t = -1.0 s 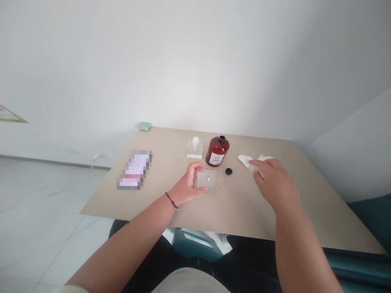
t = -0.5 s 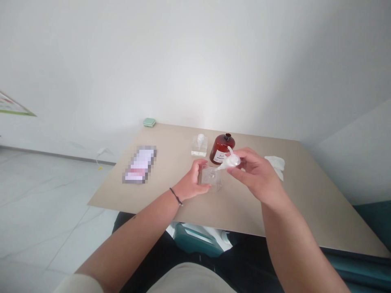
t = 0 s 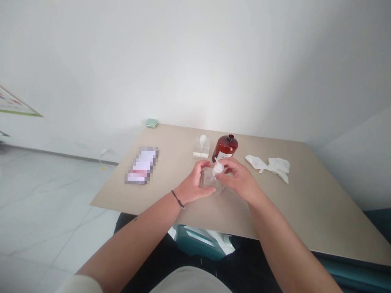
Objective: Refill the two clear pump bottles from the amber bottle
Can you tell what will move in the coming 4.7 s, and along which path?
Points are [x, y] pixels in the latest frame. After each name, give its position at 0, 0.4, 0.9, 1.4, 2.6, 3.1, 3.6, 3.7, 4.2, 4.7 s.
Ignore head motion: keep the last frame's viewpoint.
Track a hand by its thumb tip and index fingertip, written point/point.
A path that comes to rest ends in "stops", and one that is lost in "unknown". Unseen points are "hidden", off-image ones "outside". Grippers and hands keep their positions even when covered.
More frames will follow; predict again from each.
left hand: [216, 191]/[209, 164] [216, 180]/[216, 160] [217, 181]/[222, 167] [214, 174]/[222, 167] stops

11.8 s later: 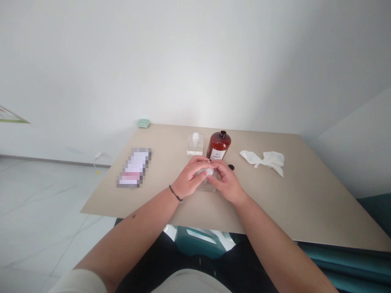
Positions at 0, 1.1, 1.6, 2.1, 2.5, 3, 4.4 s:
clear square bottle: [206, 184] [207, 184] [207, 184] [207, 184] [207, 184] [208, 179] [203, 169]
white pump head: [210, 172] [209, 172] [209, 172] [209, 172] [209, 172] [209, 172] [201, 159]
crumpled white tissue: [251, 158] [251, 158] [251, 158] [251, 158] [251, 158] [251, 158] [219, 160]
left hand: [207, 173]/[214, 167] [208, 173]/[214, 168] [208, 173]/[214, 168] [208, 174]/[214, 168] [208, 174]/[214, 168] [208, 181]/[207, 154] [207, 180]/[192, 151]
right hand: [206, 175]/[206, 168] [208, 176]/[204, 167] [206, 175]/[205, 168] [206, 176]/[205, 170] [204, 176]/[207, 171] [220, 171]/[216, 167] [227, 162]/[218, 155]

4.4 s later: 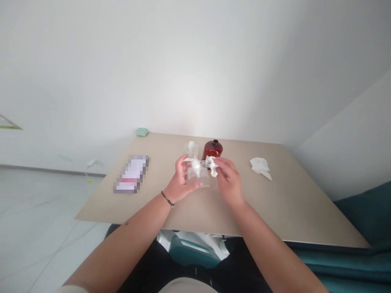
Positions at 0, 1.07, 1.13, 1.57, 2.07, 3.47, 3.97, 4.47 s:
white pump head: [195, 164] [204, 165] [204, 165] [202, 167] [206, 166] [205, 172] [202, 168] [203, 167]
crumpled white tissue: [211, 165] [209, 164] [209, 164] [209, 169] [209, 169] [207, 181] [204, 180] [201, 189]
left hand: [202, 184]/[187, 157] [202, 185]/[195, 163] [205, 190]/[195, 164] [203, 191]/[196, 167] [198, 182]/[200, 161] [202, 198]/[202, 162] unknown
right hand: [219, 168]/[211, 161] [209, 173]/[204, 161] [209, 174]/[204, 161] [215, 174]/[204, 168] [213, 171]/[203, 164] [207, 168]/[201, 165] [213, 164]/[195, 164] [212, 164]/[194, 169]

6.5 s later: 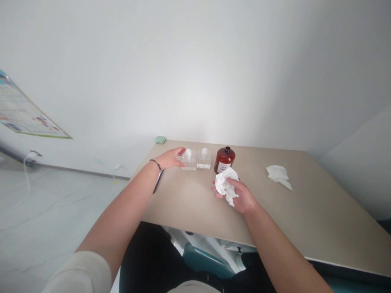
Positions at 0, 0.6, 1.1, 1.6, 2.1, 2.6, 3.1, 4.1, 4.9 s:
amber bottle with white label: [224, 160] [224, 160] [224, 160] [224, 160] [224, 160] [224, 160] [224, 160] [225, 160] [216, 169]
crumpled white tissue: [227, 185] [226, 184] [226, 184] [230, 181] [225, 184] [233, 187] [245, 173] [240, 170] [227, 159]
left hand: [186, 166]/[188, 154] [188, 164]/[191, 153] [189, 163]/[188, 146] [180, 159]/[179, 149] [222, 182]/[221, 179] [219, 190]/[226, 187] [214, 186]/[221, 182] [232, 167]/[221, 147] [219, 182]/[215, 161]
right hand: [224, 178]/[218, 177] [224, 179]/[218, 178] [223, 179]/[218, 179] [238, 167]/[223, 170] [216, 186]/[219, 181] [232, 186]/[234, 182] [247, 170]/[246, 168] [246, 172]/[244, 166] [228, 163]/[223, 163]

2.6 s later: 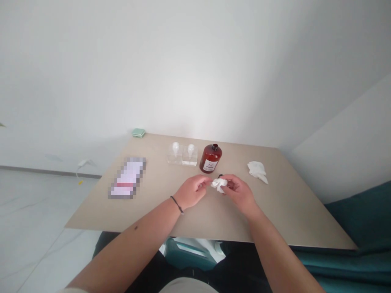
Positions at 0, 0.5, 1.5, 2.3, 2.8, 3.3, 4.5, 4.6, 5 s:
amber bottle with white label: [210, 159] [210, 159] [213, 157] [203, 168] stops
crumpled white tissue: [219, 185] [230, 169] [225, 166] [214, 156] [219, 161] [219, 159] stops
left hand: [205, 188]/[212, 185] [200, 184]/[207, 180] [218, 164]/[208, 143] [206, 181]/[202, 158] [210, 183]/[207, 160] [211, 181]/[204, 156] [215, 185]/[204, 163] [216, 186]/[203, 163] [209, 181]/[205, 160]
right hand: [219, 184]/[220, 179] [232, 166]/[231, 164] [231, 168]/[228, 162] [215, 161]/[210, 160] [217, 163]/[212, 160] [217, 162]/[213, 161] [217, 162]/[214, 162] stops

